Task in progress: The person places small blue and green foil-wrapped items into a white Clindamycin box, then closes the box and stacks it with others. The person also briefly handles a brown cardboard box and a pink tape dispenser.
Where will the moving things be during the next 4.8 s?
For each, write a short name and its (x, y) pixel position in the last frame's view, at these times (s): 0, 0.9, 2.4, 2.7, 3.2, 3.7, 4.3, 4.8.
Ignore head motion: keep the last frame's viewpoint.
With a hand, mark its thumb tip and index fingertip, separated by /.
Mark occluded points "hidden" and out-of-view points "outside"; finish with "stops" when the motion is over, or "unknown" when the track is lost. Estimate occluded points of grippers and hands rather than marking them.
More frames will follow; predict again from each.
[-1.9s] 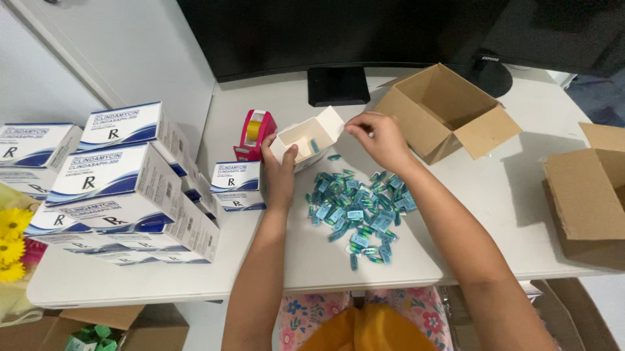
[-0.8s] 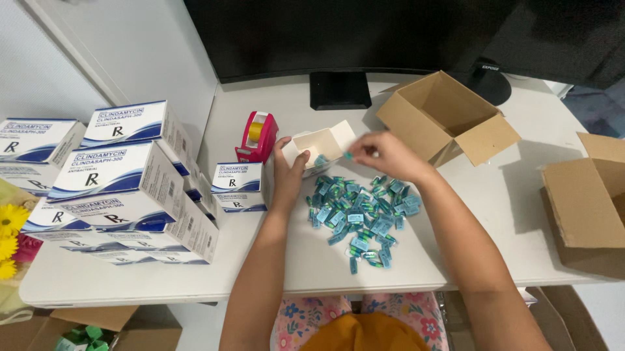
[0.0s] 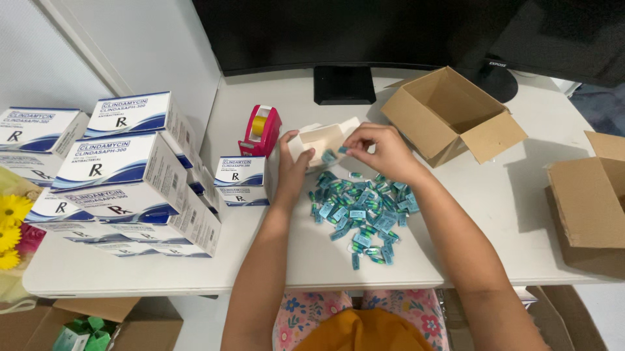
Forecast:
open white Clindamycin box: (323, 144) (337, 158) (338, 153) (322, 137) (325, 143) (305, 134) (317, 148) (324, 143)
blue-green foil-wrapped capsule: hidden hidden (359, 174) (359, 174) (352, 133) hidden hidden hidden
left hand: (312, 150)/(297, 131) (322, 175)/(316, 138) (332, 159)/(319, 135) (307, 144)/(290, 129) (310, 145)/(296, 133) (292, 142)/(275, 132) (306, 143)/(292, 132) (314, 161)/(295, 131)
right hand: (349, 153)/(346, 146) (346, 169)/(342, 147) (365, 143)/(344, 125) (357, 150)/(354, 146) (361, 140)/(358, 124) (337, 172)/(326, 164) (329, 137)/(325, 122) (362, 138)/(359, 131)

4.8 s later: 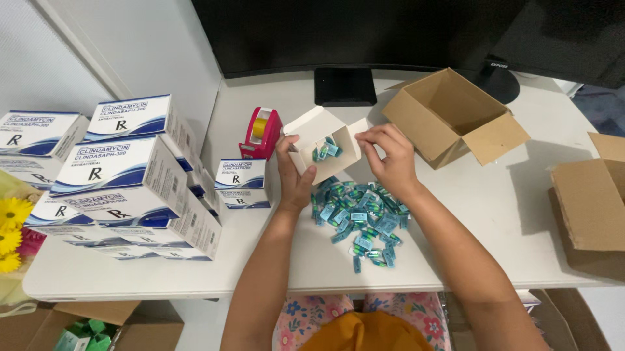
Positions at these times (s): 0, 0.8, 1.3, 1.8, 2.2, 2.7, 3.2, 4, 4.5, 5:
open white Clindamycin box: (325, 148) (347, 147) (315, 137) (318, 139) (332, 148) (320, 139) (332, 147) (313, 141) (318, 145) (313, 142)
blue-green foil-wrapped capsule: hidden hidden hidden hidden (367, 141) (327, 151) hidden hidden hidden hidden
left hand: (315, 166)/(296, 136) (351, 182)/(349, 161) (315, 151)/(285, 131) (313, 150)/(287, 132) (324, 153)/(305, 135) (307, 146)/(289, 134) (319, 150)/(305, 136) (301, 147)/(285, 138) (306, 148)/(289, 138) (300, 145)/(283, 136)
right hand: (363, 142)/(359, 136) (393, 130)/(397, 136) (356, 174)/(349, 168) (378, 168)/(373, 165) (369, 155)/(368, 150) (379, 160)/(366, 155) (364, 151)/(363, 139) (354, 178)/(348, 176) (345, 187)/(341, 175) (341, 157)/(339, 154)

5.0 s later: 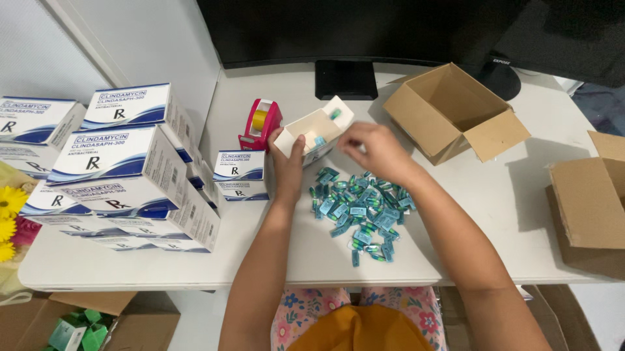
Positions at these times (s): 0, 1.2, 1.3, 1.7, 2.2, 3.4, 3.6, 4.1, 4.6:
open white Clindamycin box: (313, 134) (314, 135) (316, 140) (307, 134) (306, 133) (314, 138) (318, 147) (311, 137) (316, 137)
blue-green foil-wrapped capsule: hidden (336, 153) (328, 125) hidden hidden hidden hidden hidden hidden
left hand: (300, 136)/(282, 126) (303, 138)/(286, 128) (304, 139)/(291, 130) (292, 134)/(279, 129) (293, 134)/(277, 127) (300, 137)/(285, 129) (307, 140)/(295, 131) (296, 136)/(283, 128) (301, 138)/(288, 130)
right hand: (343, 149)/(341, 146) (339, 160)/(336, 149) (333, 135)/(331, 120) (332, 174)/(323, 170) (329, 151)/(326, 145) (338, 156)/(329, 149) (329, 133)/(322, 124) (323, 190)/(313, 183) (338, 173)/(334, 165)

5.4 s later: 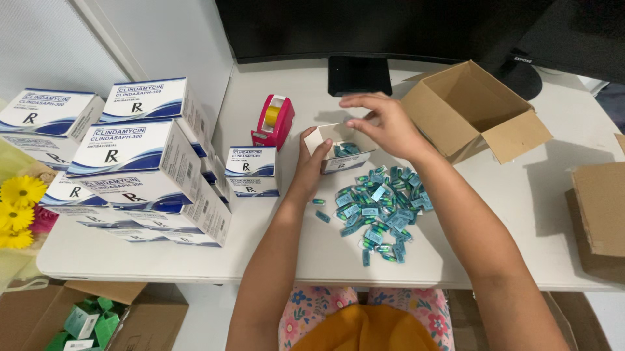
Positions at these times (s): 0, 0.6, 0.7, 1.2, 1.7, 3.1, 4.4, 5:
open white Clindamycin box: (340, 148) (331, 137) (332, 136) (337, 146) (332, 136) (341, 147) (337, 141) (326, 137)
blue-green foil-wrapped capsule: (318, 201) (333, 203) (336, 203) hidden hidden hidden hidden hidden
left hand: (328, 141)/(319, 128) (315, 136)/(301, 126) (316, 136)/(303, 125) (327, 141)/(317, 128) (317, 136)/(303, 126) (327, 141)/(319, 129) (322, 139)/(310, 128) (312, 135)/(299, 126)
right hand: (348, 122)/(343, 108) (335, 215)/(326, 212) (337, 208)/(329, 203) (348, 126)/(340, 115) (341, 189)/(335, 187) (356, 116)/(353, 102) (359, 191)/(358, 185) (365, 181)/(366, 177)

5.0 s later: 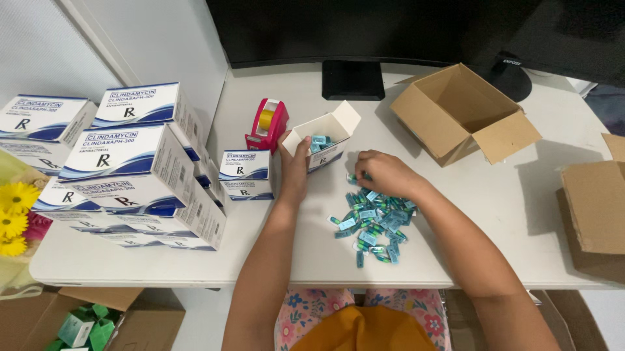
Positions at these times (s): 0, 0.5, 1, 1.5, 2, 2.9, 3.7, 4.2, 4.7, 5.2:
open white Clindamycin box: (320, 139) (318, 138) (333, 144) (338, 148) (322, 139) (322, 136) (340, 150) (321, 139) (332, 143) (340, 148)
left hand: (306, 139)/(294, 130) (304, 139)/(292, 130) (319, 143)/(306, 133) (323, 146)/(310, 134) (308, 141)/(293, 132) (307, 138)/(295, 129) (323, 147)/(313, 137) (305, 137)/(295, 128) (317, 141)/(305, 132) (326, 145)/(314, 134)
right hand: (359, 183)/(361, 179) (352, 178)/(349, 167) (372, 171)/(367, 164) (368, 168)/(363, 158) (368, 173)/(361, 169) (375, 182)/(369, 178) (372, 166)/(368, 157) (367, 199)/(360, 191) (361, 196)/(360, 188) (365, 160)/(361, 154)

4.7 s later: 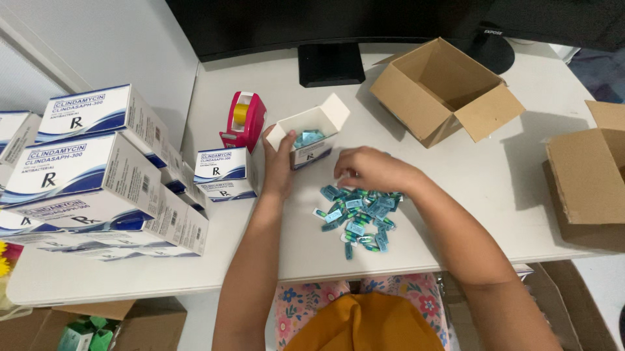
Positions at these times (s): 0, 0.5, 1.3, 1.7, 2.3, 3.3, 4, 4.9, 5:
open white Clindamycin box: (308, 134) (316, 138) (326, 151) (310, 137) (310, 135) (325, 148) (319, 139) (328, 148) (330, 148)
left hand: (291, 133)/(278, 124) (300, 137)/(288, 125) (313, 145)/(305, 130) (292, 137)/(280, 126) (292, 135)/(280, 125) (308, 143)/(298, 130) (297, 139)/(288, 130) (311, 143)/(301, 129) (314, 143)/(304, 130)
right hand: (341, 187)/(340, 179) (340, 150)/(335, 144) (343, 139)/(340, 120) (351, 146)/(346, 142) (363, 175)/(359, 171) (350, 146)/(342, 129) (363, 145)/(365, 137) (357, 149)/(348, 129) (356, 147)/(349, 128)

